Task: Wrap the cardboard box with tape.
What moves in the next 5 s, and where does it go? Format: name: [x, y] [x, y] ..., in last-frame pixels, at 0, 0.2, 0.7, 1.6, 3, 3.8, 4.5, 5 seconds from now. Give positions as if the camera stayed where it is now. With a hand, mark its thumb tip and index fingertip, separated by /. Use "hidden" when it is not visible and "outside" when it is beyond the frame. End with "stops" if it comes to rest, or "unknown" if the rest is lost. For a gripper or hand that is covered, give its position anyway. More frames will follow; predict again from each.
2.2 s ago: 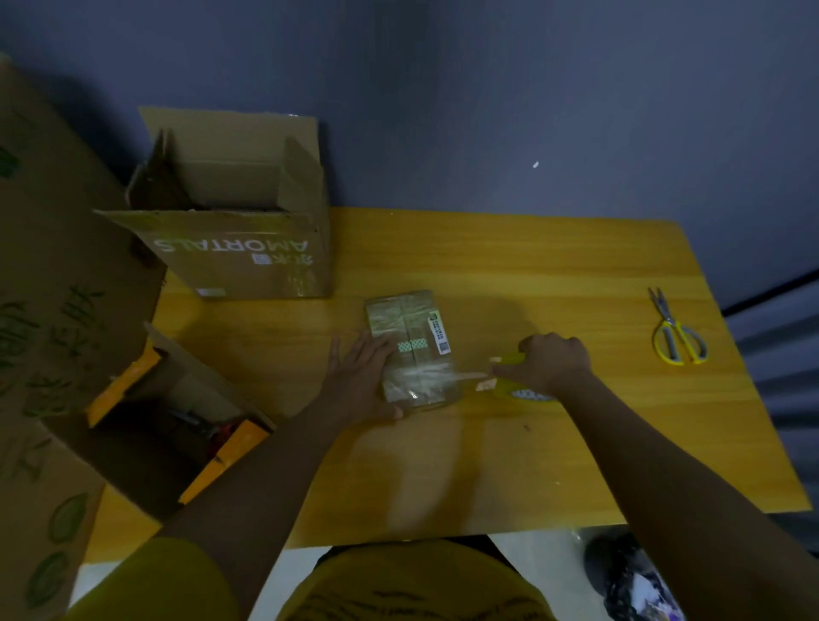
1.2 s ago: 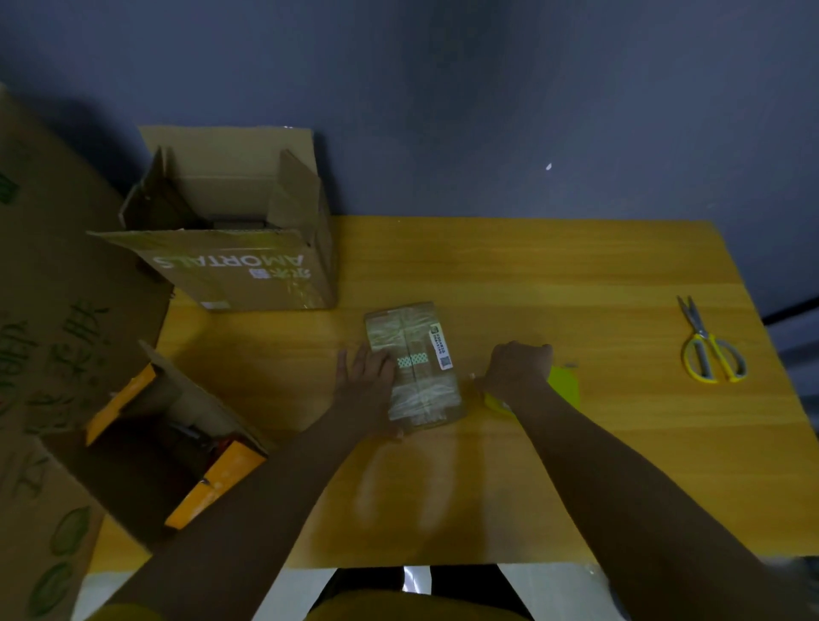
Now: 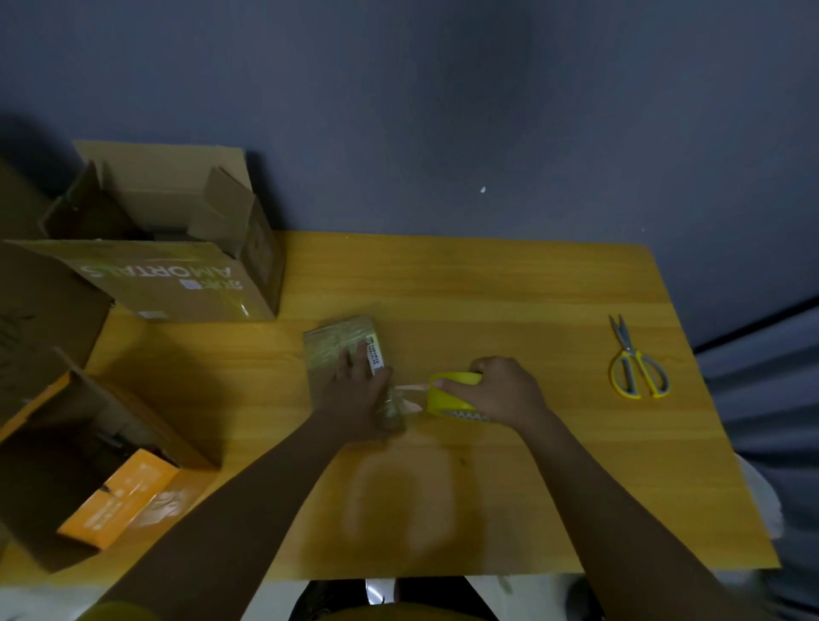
small brown cardboard box with white label: [348, 371] [364, 362] [322, 395] [321, 390] [359, 362] [394, 367] [409, 364] [403, 362]
yellow roll of clear packing tape: [466, 397] [465, 379] [396, 415] [454, 399] [486, 406] [479, 435] [466, 435] [455, 427]
yellow-handled scissors: [632, 360] [632, 360] [632, 360] [632, 360] [632, 360] [632, 360] [631, 354] [522, 390]
left hand: [393, 435]/[387, 366] [397, 431]/[388, 354] [346, 476]/[336, 386] [362, 453]/[351, 365] [349, 368]/[334, 339] [365, 375]/[365, 331] [472, 396]/[471, 370] [421, 423]/[410, 422]
right hand: [434, 377]/[476, 393] [434, 349]/[462, 342] [349, 392]/[390, 399] [399, 390]/[442, 382] [428, 394]/[485, 394] [441, 479]/[467, 458] [618, 363]/[629, 364] [521, 403]/[531, 382]

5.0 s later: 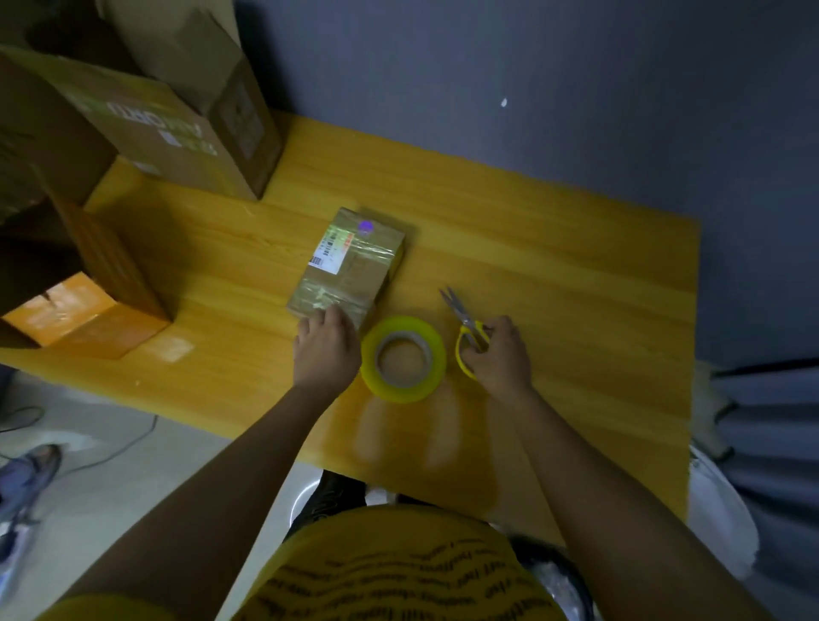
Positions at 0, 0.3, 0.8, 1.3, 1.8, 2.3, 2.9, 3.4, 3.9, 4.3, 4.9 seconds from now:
small brown cardboard box with white label: [348, 266] [342, 272] [352, 272] [360, 262] [358, 235] [335, 235] [263, 238] [271, 215] [288, 200] [277, 200] [266, 196]
yellow-handled scissors: [471, 333] [426, 306] [392, 347] [399, 353] [399, 357] [424, 317] [406, 315] [406, 320] [386, 282] [360, 282] [336, 302]
left hand: [345, 329]/[339, 327] [329, 349]/[330, 325] [317, 272]/[301, 282] [348, 263]/[319, 253] [350, 260]/[307, 214] [332, 252]/[283, 220] [251, 255]/[213, 232] [255, 241]/[218, 219] [265, 231]/[229, 199] [257, 232]/[223, 202] [246, 227]/[208, 198]
right hand: [466, 345]/[486, 329] [415, 313]/[441, 299] [393, 351]/[418, 326] [405, 349]/[427, 321] [392, 366]/[428, 341] [412, 327]/[436, 328] [403, 328]/[424, 320] [402, 331]/[423, 320] [367, 298]/[393, 254] [350, 292]/[363, 267] [308, 319]/[343, 317]

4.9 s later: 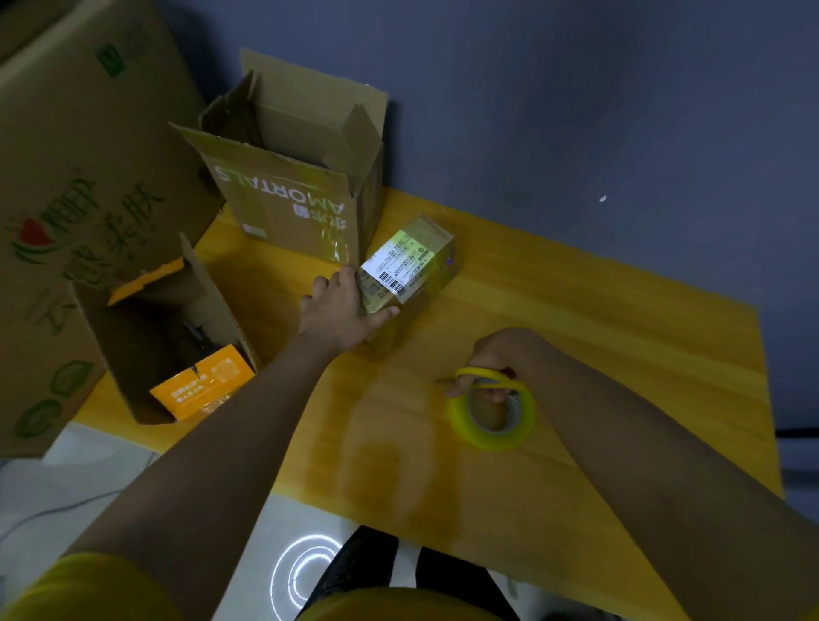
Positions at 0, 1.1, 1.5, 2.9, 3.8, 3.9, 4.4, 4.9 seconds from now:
small brown cardboard box with white label: [406, 275] [480, 302] [597, 327] [457, 242] [462, 204] [468, 198] [515, 154] [554, 165]
yellow roll of clear packing tape: [491, 407] [557, 420] [668, 434] [684, 433] stops
yellow-handled scissors: [476, 382] [501, 433] [622, 455] [646, 458] stops
left hand: [397, 307]/[351, 275] [471, 328]/[428, 298] [594, 344]/[544, 320] [440, 248]/[404, 259] [443, 207]/[399, 216] [454, 201]/[402, 211] [503, 148]/[440, 168] [525, 152]/[478, 171]
right hand: [450, 398]/[488, 398] [505, 484]/[536, 459] [633, 456]/[663, 429] [548, 292]/[574, 285] [537, 313]/[605, 284] [536, 289]/[598, 239] [508, 244]/[581, 196] [608, 190]/[531, 197]

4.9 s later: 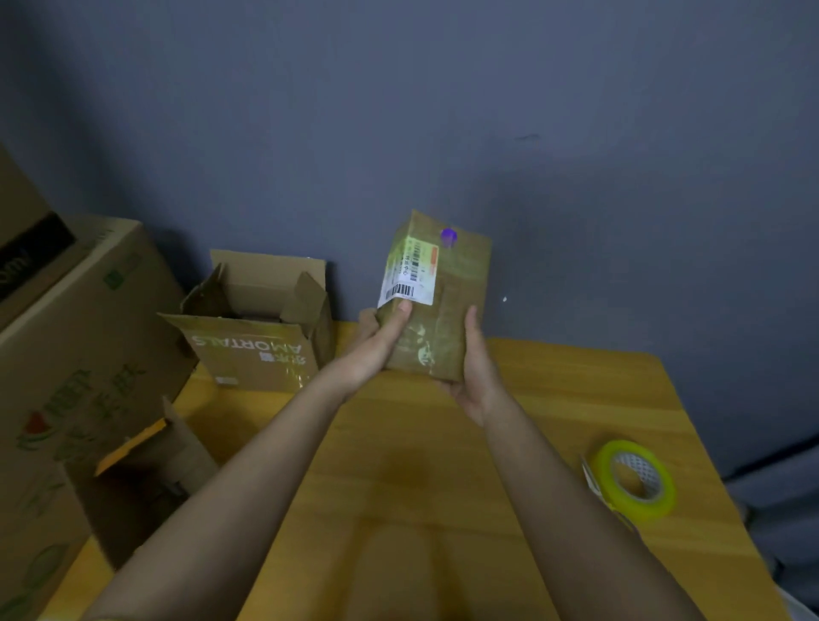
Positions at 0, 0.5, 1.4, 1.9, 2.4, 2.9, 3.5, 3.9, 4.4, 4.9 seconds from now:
small brown cardboard box with white label: [434, 297] [447, 305] [451, 378] [431, 478] [430, 503] [427, 504] [423, 473] [420, 478] [416, 477] [414, 461]
left hand: [406, 298]/[388, 308] [433, 330]/[420, 292] [423, 436]/[404, 389] [427, 503]/[404, 448] [405, 568]/[385, 482] [412, 562]/[389, 480] [401, 485]/[392, 416] [400, 480]/[397, 419] [398, 462]/[407, 432] [376, 448]/[373, 426]
right hand: [471, 306]/[430, 317] [458, 316]/[431, 338] [483, 373]/[491, 375] [460, 475]/[468, 475] [466, 476]/[482, 446] [428, 519]/[443, 496] [431, 476]/[460, 444] [427, 482]/[444, 428] [430, 479]/[436, 424] [415, 500]/[427, 452]

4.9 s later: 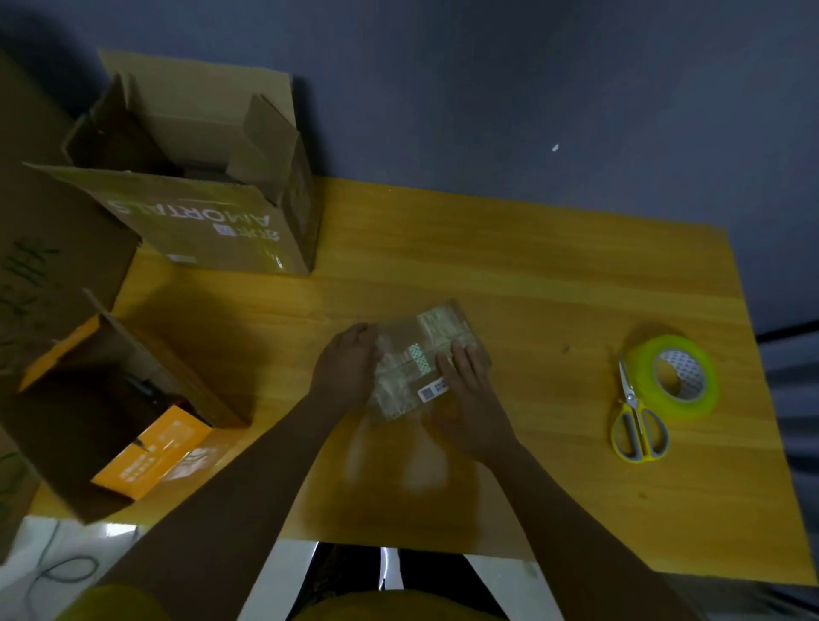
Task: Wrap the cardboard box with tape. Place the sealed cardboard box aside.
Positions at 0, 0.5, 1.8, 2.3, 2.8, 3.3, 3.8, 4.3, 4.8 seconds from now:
small brown cardboard box with white label: [425, 359] [436, 355] [440, 329] [401, 243] [366, 218] stops
open cardboard box with orange flaps: [113, 410] [113, 410] [113, 410] [113, 410] [113, 410] [128, 401] [188, 388] [398, 369] [463, 378]
left hand: [379, 347]/[375, 319] [431, 381]/[411, 334] [409, 318]/[407, 320] [375, 260]/[353, 235] [307, 266]/[310, 265] [70, 340]/[42, 311] [99, 336]/[116, 307] [336, 309]/[340, 303] [453, 303]/[463, 274]
right hand: [426, 405]/[441, 352] [473, 311]/[490, 290] [443, 383]/[446, 366] [419, 233]/[444, 235] [325, 266]/[333, 248] [126, 380]/[185, 337] [236, 371]/[242, 371] [455, 341]/[471, 344] [478, 310]/[493, 249]

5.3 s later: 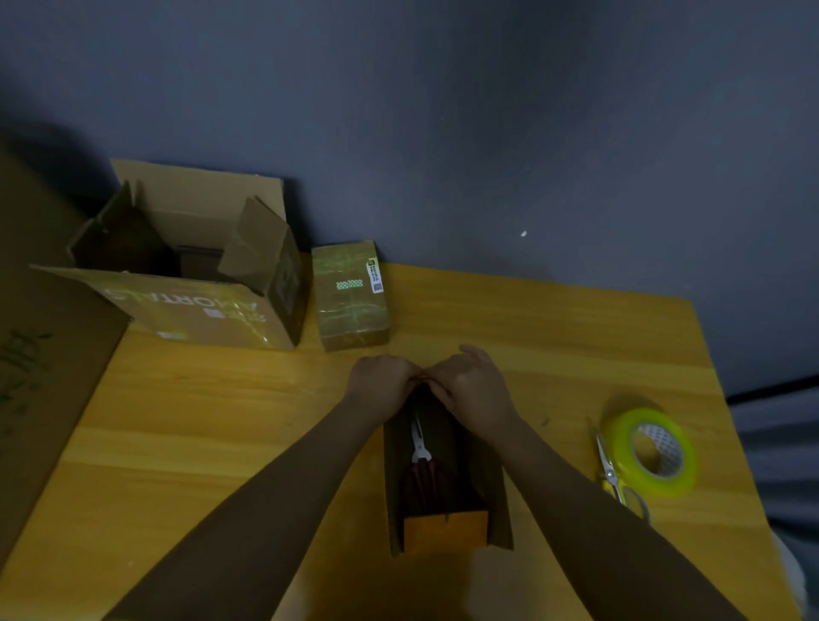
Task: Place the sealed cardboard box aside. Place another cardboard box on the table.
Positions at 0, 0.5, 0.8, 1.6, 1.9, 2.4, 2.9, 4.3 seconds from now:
yellow-handled scissors: [616, 484] [616, 484] [616, 484] [616, 484] [616, 484] [616, 484] [616, 484] [580, 491]
open cardboard box with orange flaps: [445, 464] [444, 463] [447, 463] [447, 448] [440, 445] [439, 447] [441, 447] [428, 449]
left hand: [420, 371]/[425, 370] [409, 405]/[421, 365] [405, 398]/[416, 363] [447, 489]/[433, 473] [426, 509]/[420, 486] [423, 509]/[421, 486] [452, 467]/[446, 458] [593, 461]/[588, 467]
right hand: [431, 381]/[430, 390] [428, 415]/[427, 381] [431, 391]/[431, 362] [449, 527]/[457, 466] [441, 513]/[452, 482] [431, 498]/[438, 490] [534, 495]/[529, 491] [635, 475]/[626, 442]

